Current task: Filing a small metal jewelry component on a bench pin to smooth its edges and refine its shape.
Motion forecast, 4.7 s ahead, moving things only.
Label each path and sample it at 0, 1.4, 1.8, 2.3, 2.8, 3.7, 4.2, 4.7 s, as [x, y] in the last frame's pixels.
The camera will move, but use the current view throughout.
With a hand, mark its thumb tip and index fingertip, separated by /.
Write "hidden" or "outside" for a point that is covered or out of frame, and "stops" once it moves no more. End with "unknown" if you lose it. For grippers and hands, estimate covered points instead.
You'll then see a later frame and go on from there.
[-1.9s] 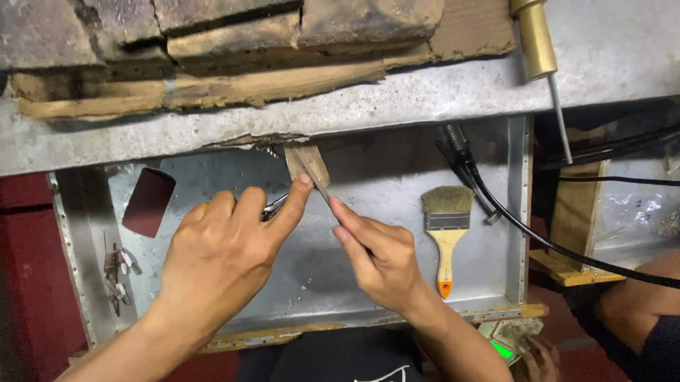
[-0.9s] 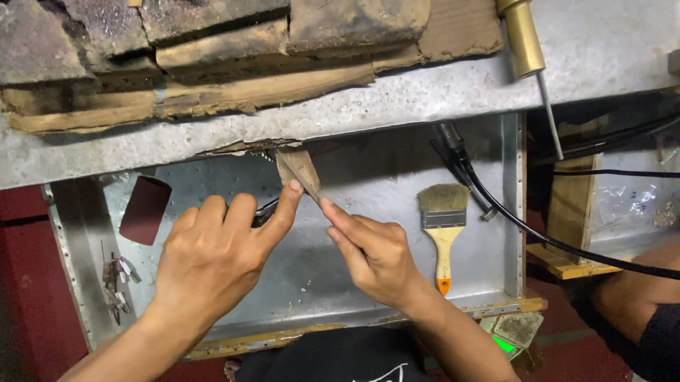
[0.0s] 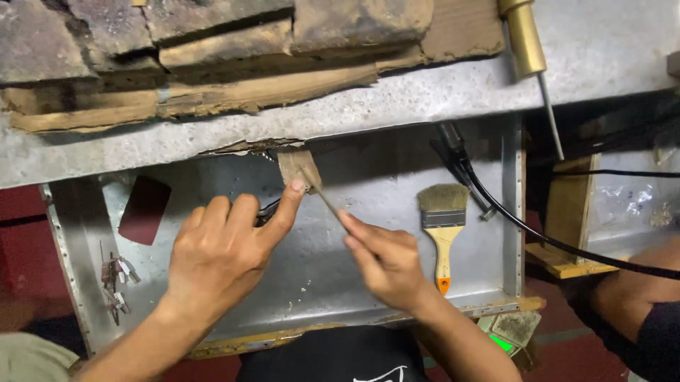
metal hand file: [336, 212] [349, 214] [349, 212] [346, 216] [333, 219] [352, 192] [377, 245] [385, 253]
dark-handled pliers: [263, 214] [268, 214] [269, 227] [265, 223] [273, 230] [272, 231] [292, 310] [290, 314]
small metal jewelry component: hidden hidden [308, 193] [307, 191] [307, 193] [305, 197] [347, 272] [350, 279]
left hand: [245, 211]/[302, 183] [254, 206]/[305, 185] [284, 234]/[300, 189] [280, 227]/[307, 189] [285, 233]/[304, 189] [285, 241]/[307, 197] [298, 320]/[332, 274] [296, 326]/[334, 283]
right hand: [349, 242]/[345, 217] [362, 239]/[355, 208] [360, 234]/[353, 201] [358, 244]/[351, 212] [337, 248]/[339, 214] [353, 225]/[347, 187] [357, 272]/[346, 253] [351, 282]/[352, 268]

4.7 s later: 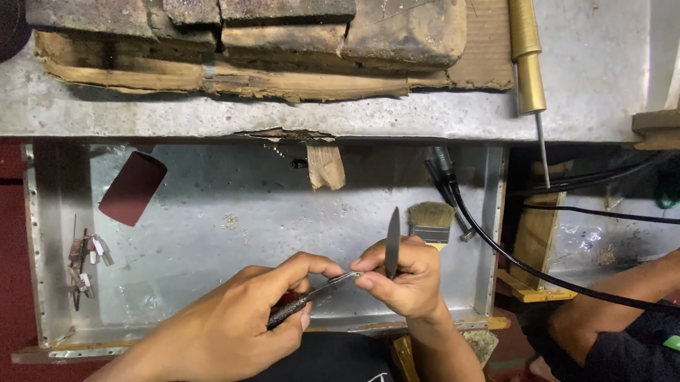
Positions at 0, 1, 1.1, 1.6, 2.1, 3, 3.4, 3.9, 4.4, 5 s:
metal hand file: [392, 253] [398, 245] [393, 251] [413, 242] [409, 238] [366, 213] [358, 220] [349, 203] [358, 229] [356, 228]
dark-handled pliers: [299, 302] [303, 298] [305, 297] [310, 295] [309, 293] [283, 209] [290, 204] stops
small metal jewelry component: [358, 274] [356, 267] [355, 269] [362, 264] [362, 263] [334, 186] hidden hidden hidden hidden
left hand: [305, 314]/[342, 276] [312, 308]/[343, 273] [310, 308]/[342, 273] [286, 324]/[347, 262] [299, 314]/[346, 258] [287, 221]/[322, 181] [274, 198]/[334, 179] stops
right hand: [358, 277]/[358, 265] [357, 277]/[354, 254] [353, 276]/[352, 256] [360, 268]/[364, 260] [361, 269]/[362, 258] [372, 246]/[375, 211] [367, 247]/[366, 214] [358, 233]/[360, 202] [362, 251]/[362, 220] [360, 249]/[362, 218]

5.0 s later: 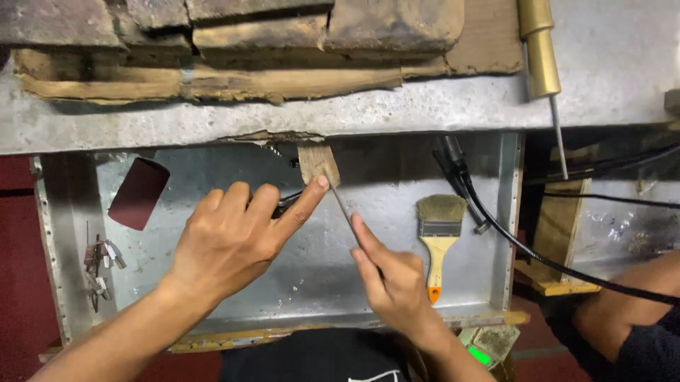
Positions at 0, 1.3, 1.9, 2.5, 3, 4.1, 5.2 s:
metal hand file: [353, 227] [367, 232] [358, 222] [360, 225] [365, 208] [357, 223] [346, 209]
dark-handled pliers: [283, 205] [283, 207] [284, 209] [283, 208] [284, 227] [276, 206] [277, 203]
left hand: [261, 199]/[324, 177] [254, 206]/[322, 175] [257, 207]/[320, 177] [260, 202]/[323, 175] [291, 225]/[311, 183] [251, 199]/[318, 175] [251, 198]/[318, 172]
right hand: [358, 249]/[359, 216] [370, 251]/[373, 236] [365, 237]/[365, 225] [365, 240]/[368, 224] [366, 230]/[371, 212] [366, 253]/[365, 220] [359, 242]/[359, 213]

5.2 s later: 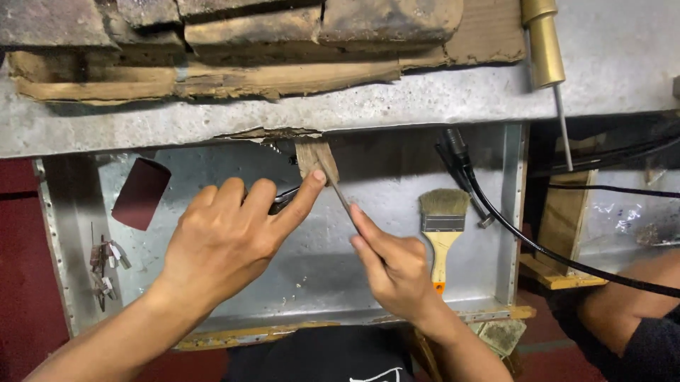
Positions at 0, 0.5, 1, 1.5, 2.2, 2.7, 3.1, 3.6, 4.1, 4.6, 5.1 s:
metal hand file: [347, 208] [352, 217] [345, 205] [357, 225] [358, 225] [343, 205] [351, 215] [345, 206] [355, 225] [371, 204] [396, 226]
dark-handled pliers: [278, 203] [278, 203] [278, 205] [279, 205] [280, 204] [280, 201] [279, 201] [281, 201] [279, 205] [286, 271] [301, 318]
left hand: [252, 198]/[319, 171] [246, 204]/[319, 173] [242, 210]/[317, 174] [244, 208]/[318, 173] [242, 212]/[316, 174] [249, 201]/[318, 173] [251, 200]/[320, 173] [245, 208]/[318, 173] [243, 213]/[316, 174] [302, 283]/[323, 222] [314, 331]/[350, 266]
right hand: [361, 241]/[360, 212] [361, 244]/[361, 215] [356, 239]/[356, 210] [364, 248]/[364, 220] [363, 251]/[364, 223] [352, 238]/[353, 206] [362, 245]/[361, 214] [358, 243]/[358, 212] [360, 249]/[360, 220] [370, 248]/[376, 210] [364, 274]/[362, 260]

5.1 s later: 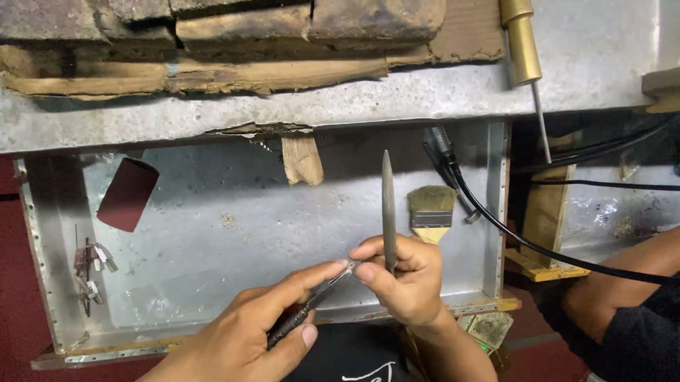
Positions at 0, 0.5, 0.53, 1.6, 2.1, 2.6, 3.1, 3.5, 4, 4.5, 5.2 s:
metal hand file: [389, 221] [394, 231] [394, 231] [357, 207] [356, 208] [357, 209] [355, 225] [343, 208] [363, 224] [352, 218] [358, 223]
dark-handled pliers: [299, 313] [300, 315] [300, 315] hidden [258, 215] [261, 209] [264, 202] stops
small metal jewelry component: [352, 266] [355, 274] [355, 274] hidden [293, 175] [316, 176] stops
left hand: [312, 325]/[345, 261] [312, 329]/[344, 267] [313, 329]/[344, 267] [296, 268]/[316, 218] [273, 226]/[278, 170] [281, 217]/[300, 177] [250, 197]/[301, 172] [244, 204]/[302, 169] [249, 203]/[303, 169] [247, 202]/[302, 169] [238, 206]/[302, 170]
right hand: [359, 268]/[356, 255] [355, 277]/[358, 268] [355, 277]/[359, 268] [354, 253]/[360, 209] [352, 245]/[359, 214] [366, 244]/[366, 216] [370, 260]/[370, 233] [362, 238]/[355, 219] [372, 254]/[372, 230] [370, 247]/[363, 227] [367, 259]/[370, 230]

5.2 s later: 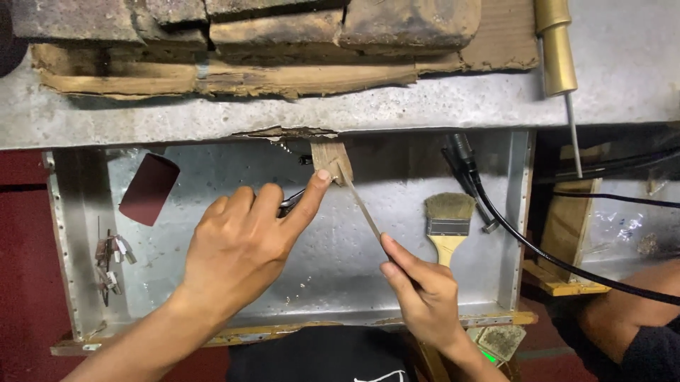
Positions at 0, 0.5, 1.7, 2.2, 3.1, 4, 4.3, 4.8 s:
metal hand file: [374, 228] [361, 217] [396, 210] [394, 212] [359, 212] [367, 224] [372, 233] [357, 216]
dark-handled pliers: [287, 205] [285, 205] [318, 314] [315, 301] [291, 198] [292, 200] [292, 205] [293, 206]
small metal jewelry component: [335, 177] hidden [374, 276] [365, 262] hidden hidden hidden hidden
left hand: [256, 207]/[321, 173] [260, 206]/[320, 172] [316, 339]/[357, 276] [309, 319]/[355, 260] [261, 199]/[331, 170] [266, 201]/[329, 172] [265, 203]/[327, 172] [264, 213]/[324, 176]
right hand: [382, 265]/[385, 236] [379, 251]/[375, 231] [374, 278]/[371, 270] [371, 267]/[376, 251] [378, 253]/[375, 220] [380, 260]/[378, 229] [382, 263]/[381, 233] [370, 253]/[370, 222]

